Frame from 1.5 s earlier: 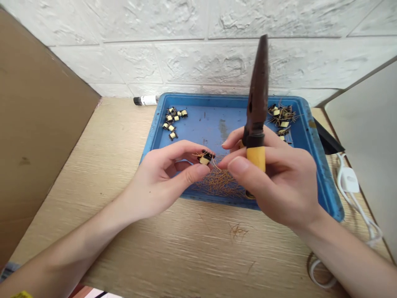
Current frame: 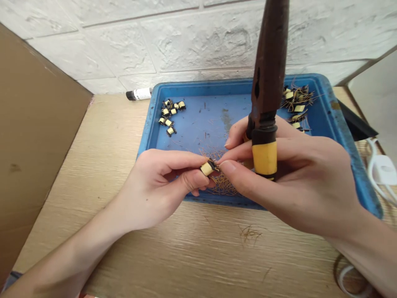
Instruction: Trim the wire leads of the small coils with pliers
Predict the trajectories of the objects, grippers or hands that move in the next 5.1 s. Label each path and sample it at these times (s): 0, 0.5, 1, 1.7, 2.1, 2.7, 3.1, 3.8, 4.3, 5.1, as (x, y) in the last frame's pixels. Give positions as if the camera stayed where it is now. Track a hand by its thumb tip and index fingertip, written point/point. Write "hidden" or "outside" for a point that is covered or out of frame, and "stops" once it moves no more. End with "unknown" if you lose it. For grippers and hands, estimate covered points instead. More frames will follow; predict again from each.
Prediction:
needle-nose pliers with yellow and black handles: (264, 113) (263, 111) (262, 112) (258, 117) (257, 114) (252, 115) (249, 118) (243, 116) (242, 119) (237, 119)
small yellow and black coil with wire leads: (207, 168) (210, 170) (211, 174) (212, 178) (213, 178) (212, 180) (211, 180) (212, 181) (211, 183) (216, 189)
left hand: (217, 175)/(216, 190) (217, 175)/(219, 190) (215, 175)/(215, 188) (208, 174)/(209, 187) (207, 173)/(211, 186) (207, 174)/(212, 188) (201, 173)/(209, 189) (208, 175)/(213, 189) (204, 173)/(213, 192) (199, 175)/(215, 195)
right hand: (220, 160)/(221, 176) (223, 159)/(223, 178) (225, 162)/(226, 179) (223, 165)/(226, 183) (225, 164)/(227, 183) (224, 168)/(227, 186) (221, 168)/(226, 187) (224, 171)/(229, 190) (203, 175)/(216, 174) (226, 175)/(230, 191)

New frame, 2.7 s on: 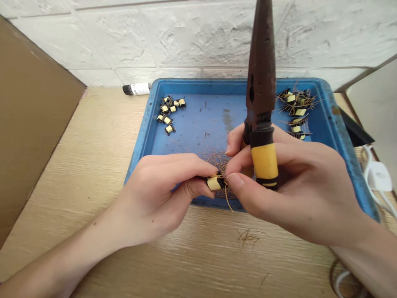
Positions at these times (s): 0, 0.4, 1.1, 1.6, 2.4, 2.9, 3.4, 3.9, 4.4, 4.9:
needle-nose pliers with yellow and black handles: (261, 115) (257, 118) (251, 116) (249, 119) (244, 119) (243, 122) (251, 112) (259, 109) (254, 113) (244, 120)
small yellow and black coil with wire leads: (214, 183) (212, 183) (213, 184) (213, 187) (218, 193) (217, 197) (221, 189) (219, 184) (214, 179) (212, 186)
left hand: (208, 176)/(213, 191) (202, 174)/(209, 192) (209, 177)/(214, 193) (205, 175)/(214, 196) (199, 178)/(217, 200) (189, 179)/(212, 204) (215, 182)/(220, 195) (227, 188)/(227, 193) (220, 184)/(221, 185) (224, 191)/(218, 191)
right hand: (227, 170)/(231, 190) (224, 171)/(229, 191) (227, 174)/(233, 195) (205, 177)/(219, 177) (229, 179)/(233, 196) (227, 186)/(240, 203) (231, 176)/(244, 195) (227, 172)/(237, 190) (228, 174)/(234, 193) (224, 183)/(232, 200)

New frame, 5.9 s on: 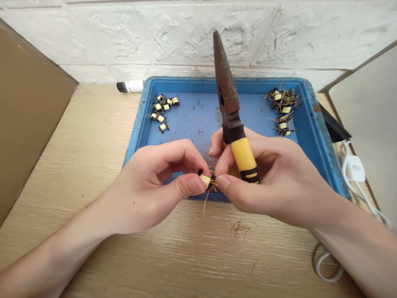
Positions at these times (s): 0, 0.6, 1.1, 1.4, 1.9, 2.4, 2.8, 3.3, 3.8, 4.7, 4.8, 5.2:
needle-nose pliers with yellow and black handles: (232, 117) (232, 116) (234, 115) (233, 116) (233, 113) (232, 114) (244, 104) (241, 111) (244, 110) (245, 111) (244, 111) (241, 115)
small yellow and black coil with wire leads: (206, 180) (206, 181) (205, 181) (205, 180) (202, 174) (204, 173) (201, 160) (207, 161) (206, 157) (207, 163) stops
left hand: (231, 185)/(208, 182) (231, 187)/(207, 183) (230, 188)/(205, 184) (232, 187)/(204, 185) (229, 173)/(199, 177) (235, 175)/(201, 176) (222, 161)/(208, 163) (211, 162)/(219, 159) (204, 158)/(218, 150) (211, 164)/(211, 153) (215, 164)/(207, 164) (222, 157)/(202, 174)
right hand: (215, 180)/(226, 192) (218, 182)/(226, 194) (214, 178)/(221, 191) (214, 176)/(221, 189) (212, 173)/(219, 188) (216, 173)/(221, 188) (218, 158)/(218, 170) (211, 165)/(214, 177) (216, 163)/(212, 171) (217, 163)/(217, 177) (217, 162)/(217, 177) (216, 165)/(212, 177)

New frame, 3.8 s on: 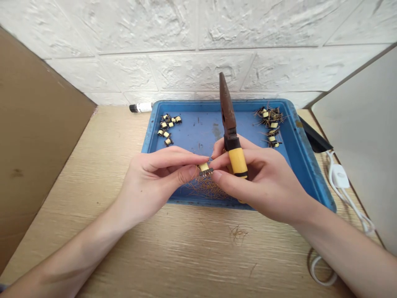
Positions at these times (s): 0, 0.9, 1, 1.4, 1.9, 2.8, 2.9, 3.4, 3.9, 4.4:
needle-nose pliers with yellow and black handles: (231, 132) (231, 133) (231, 133) (229, 136) (230, 134) (262, 176) (257, 182) (248, 188) (253, 189) (250, 190)
small yellow and black coil with wire leads: (204, 168) (205, 173) (204, 172) (204, 174) (196, 175) (189, 165) (190, 167) (194, 173) (196, 179) (197, 180)
left hand: (203, 169)/(212, 163) (207, 173)/(208, 164) (210, 173)/(205, 173) (214, 168)/(201, 182) (210, 168)/(200, 182) (199, 162)/(188, 179) (201, 162)/(189, 180) (203, 167)/(194, 188) (201, 168)/(189, 192) (203, 168)/(190, 192)
right hand: (212, 172)/(209, 179) (213, 172)/(213, 184) (213, 172)/(213, 184) (212, 174)/(209, 184) (216, 171)/(212, 184) (263, 190)/(268, 207) (263, 194)/(266, 209) (257, 198)/(249, 204) (260, 199)/(256, 208) (261, 196)/(249, 204)

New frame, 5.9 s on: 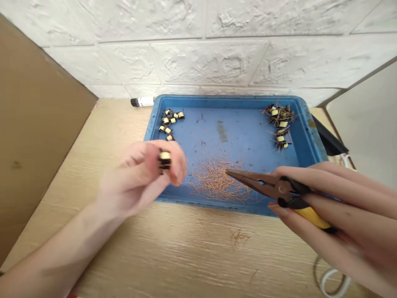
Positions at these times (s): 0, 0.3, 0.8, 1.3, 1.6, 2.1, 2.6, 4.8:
needle-nose pliers with yellow and black handles: (282, 190) (273, 192) (269, 205) (262, 200) (259, 201) (260, 205) (278, 196) (269, 194)
small yellow and black coil with wire leads: (164, 159) (179, 171) (194, 182) (197, 184) (196, 185) (190, 185) (158, 157) (174, 168)
left hand: (165, 137)/(160, 184) (196, 164)/(192, 198) (202, 168)/(201, 197) (208, 171)/(203, 198) (206, 169)/(203, 201) (208, 172)/(198, 206) (177, 137)/(160, 184) (193, 162)/(185, 198)
right hand: (285, 197)/(290, 206) (275, 198)/(289, 215) (266, 208)/(291, 231) (261, 199)/(283, 229) (257, 201)/(275, 225) (263, 212)/(276, 238) (273, 201)/(287, 219) (267, 203)/(286, 223)

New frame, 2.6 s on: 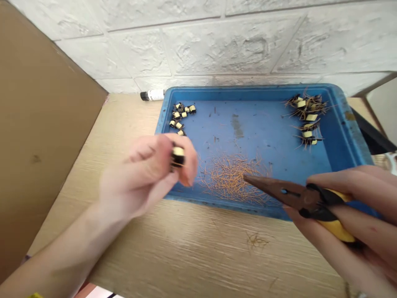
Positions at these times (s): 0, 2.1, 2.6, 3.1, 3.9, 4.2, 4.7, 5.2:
needle-nose pliers with yellow and black handles: (308, 201) (299, 199) hidden hidden (277, 209) (275, 207) (281, 205) (288, 203)
small yellow and black coil with wire leads: (178, 156) (196, 169) (202, 174) (210, 172) (216, 179) (216, 178) (222, 174) (224, 177)
left hand: (203, 131)/(179, 186) (222, 162)/(208, 203) (223, 160)/(213, 207) (221, 155)/(239, 179) (218, 163)/(239, 187) (220, 161)/(244, 187) (226, 169)/(235, 166) (231, 186)/(234, 169)

